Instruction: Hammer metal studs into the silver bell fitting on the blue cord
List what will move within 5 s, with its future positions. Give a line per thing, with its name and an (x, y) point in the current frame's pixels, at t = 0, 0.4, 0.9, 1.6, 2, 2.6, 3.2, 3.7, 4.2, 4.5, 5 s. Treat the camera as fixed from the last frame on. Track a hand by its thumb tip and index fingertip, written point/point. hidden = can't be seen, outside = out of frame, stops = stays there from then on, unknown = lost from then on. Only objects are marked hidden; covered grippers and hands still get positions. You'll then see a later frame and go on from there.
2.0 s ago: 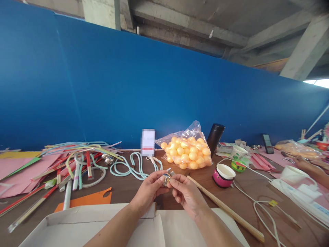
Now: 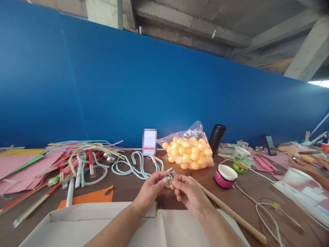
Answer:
yellow ball with silver studs: (169, 180) (169, 180) (168, 180) (169, 181) (164, 176) (161, 173) stops
small wooden-handled hammer: (223, 205) (223, 205) (223, 205) (223, 205) (219, 202) (204, 183) (193, 187) stops
left hand: (167, 178)/(170, 174) (168, 179)/(171, 174) (168, 179)/(170, 175) (167, 178)/(170, 173) (162, 172)/(164, 168) (160, 170)/(161, 166) stops
right hand: (174, 181)/(174, 185) (174, 181)/(174, 184) (174, 180)/(175, 182) (174, 176)/(176, 181) (203, 190)/(200, 185) (195, 176)/(192, 170) (184, 184)/(177, 177) (186, 182)/(180, 176) stops

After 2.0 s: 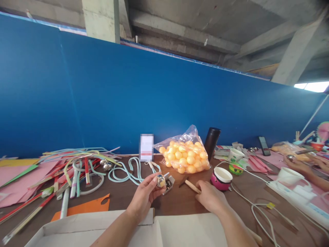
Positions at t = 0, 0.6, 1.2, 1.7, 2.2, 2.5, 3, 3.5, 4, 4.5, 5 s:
small wooden-handled hammer: (216, 205) (200, 187) (188, 191) stops
right hand: (200, 194)/(198, 189) (191, 180)/(189, 174) (181, 188)/(174, 181) (182, 187)/(176, 181) stops

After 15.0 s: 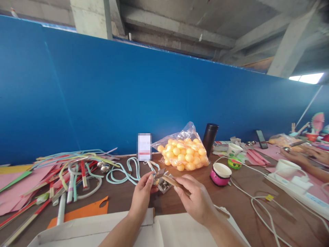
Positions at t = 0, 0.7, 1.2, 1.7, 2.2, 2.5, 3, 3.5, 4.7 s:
small wooden-handled hammer: (186, 191) (186, 191) (186, 190) (187, 190) (185, 191) (186, 191) (197, 186) (217, 194) (217, 203)
right hand: (179, 187)/(173, 180) (179, 187)/(172, 182) (180, 186)/(173, 180) (180, 186)/(174, 180) (180, 187)/(173, 180) (180, 187)/(173, 181) (188, 179)/(183, 172) (199, 184)/(195, 181) (176, 178)/(172, 178)

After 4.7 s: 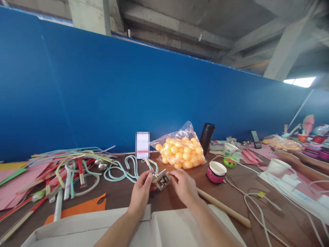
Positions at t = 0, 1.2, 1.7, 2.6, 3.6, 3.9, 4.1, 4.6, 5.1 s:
yellow ball with silver studs: (154, 177) (155, 178) (155, 178) (161, 177) (162, 180) stops
left hand: (152, 173)/(153, 171) (153, 174)/(155, 171) (153, 173)/(155, 171) (156, 176)/(160, 171) (159, 179)/(164, 171) (159, 179)/(163, 172) stops

